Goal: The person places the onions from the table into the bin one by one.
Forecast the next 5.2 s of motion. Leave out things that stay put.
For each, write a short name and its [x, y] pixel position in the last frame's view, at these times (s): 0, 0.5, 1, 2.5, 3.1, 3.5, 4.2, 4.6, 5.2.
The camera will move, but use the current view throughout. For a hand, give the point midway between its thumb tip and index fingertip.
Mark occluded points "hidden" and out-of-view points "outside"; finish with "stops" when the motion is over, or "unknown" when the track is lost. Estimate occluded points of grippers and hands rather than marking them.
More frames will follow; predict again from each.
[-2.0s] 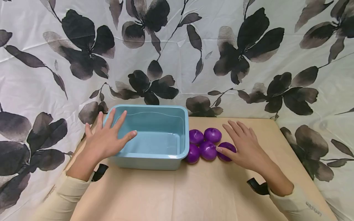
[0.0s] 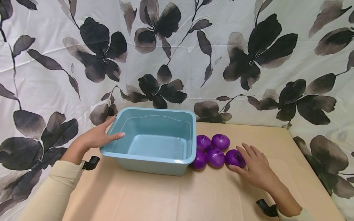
purple onion: [235, 160] [235, 160] [234, 158] [233, 154] [225, 149] [219, 144] [208, 140] [203, 137] [191, 132]
right hand: [237, 157] [235, 160] [236, 159] [236, 154] [228, 149] [221, 145] [210, 141] [206, 137] [193, 133]

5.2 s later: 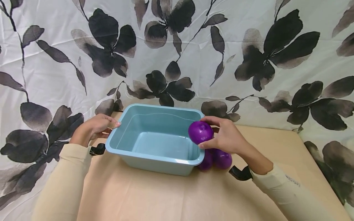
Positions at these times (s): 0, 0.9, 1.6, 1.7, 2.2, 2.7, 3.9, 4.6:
purple onion: [201, 133] [176, 124] [162, 118] [160, 118] [150, 118] [143, 120] [139, 124] [138, 129]
right hand: [203, 134] [177, 125] [163, 118] [161, 118] [152, 118] [146, 120] [143, 123] [142, 130]

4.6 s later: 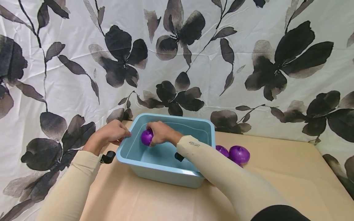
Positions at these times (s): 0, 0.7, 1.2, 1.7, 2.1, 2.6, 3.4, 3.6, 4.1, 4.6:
purple onion: [148, 138] [148, 144] [148, 146] [155, 149] stops
purple onion: [238, 164] [238, 164] [238, 164] [238, 164] [238, 164] [238, 164] [238, 164] [246, 178] [240, 177] [239, 176]
right hand: [151, 138] [152, 145] [151, 147] [157, 137] [189, 133] [229, 147] [244, 170] [242, 172] [237, 171] [239, 171]

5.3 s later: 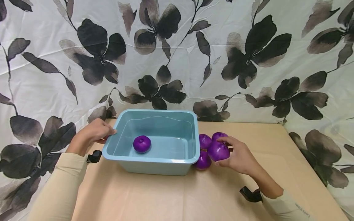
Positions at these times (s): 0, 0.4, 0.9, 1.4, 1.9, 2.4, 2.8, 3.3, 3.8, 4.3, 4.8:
purple onion: [218, 151] [217, 149] [207, 144] [195, 141] [183, 139] [166, 139] [156, 137] [142, 139] [134, 142] [127, 145] [126, 147]
right hand: [221, 153] [219, 150] [209, 146] [197, 144] [185, 141] [169, 142] [158, 141] [145, 141] [137, 144] [131, 148] [130, 148]

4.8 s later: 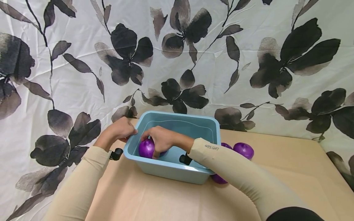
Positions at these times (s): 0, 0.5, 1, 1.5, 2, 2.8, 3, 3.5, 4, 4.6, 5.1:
purple onion: [147, 149] [145, 151] [147, 153] [148, 155] [151, 156] [155, 158] stops
right hand: [150, 150] [149, 152] [151, 154] [149, 158] [153, 156] [196, 128] [219, 124] [250, 145] [247, 149] stops

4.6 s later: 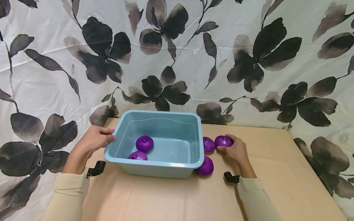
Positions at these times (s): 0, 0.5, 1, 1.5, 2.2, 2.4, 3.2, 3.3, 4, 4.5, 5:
purple onion: [223, 143] [224, 143] [225, 143] [226, 142] [222, 136] [220, 135] [211, 127] [209, 126] [193, 121] [179, 116] [169, 116]
right hand: [227, 141] [227, 141] [228, 142] [229, 141] [224, 135] [223, 133] [214, 125] [212, 124] [196, 120] [182, 113] [170, 114]

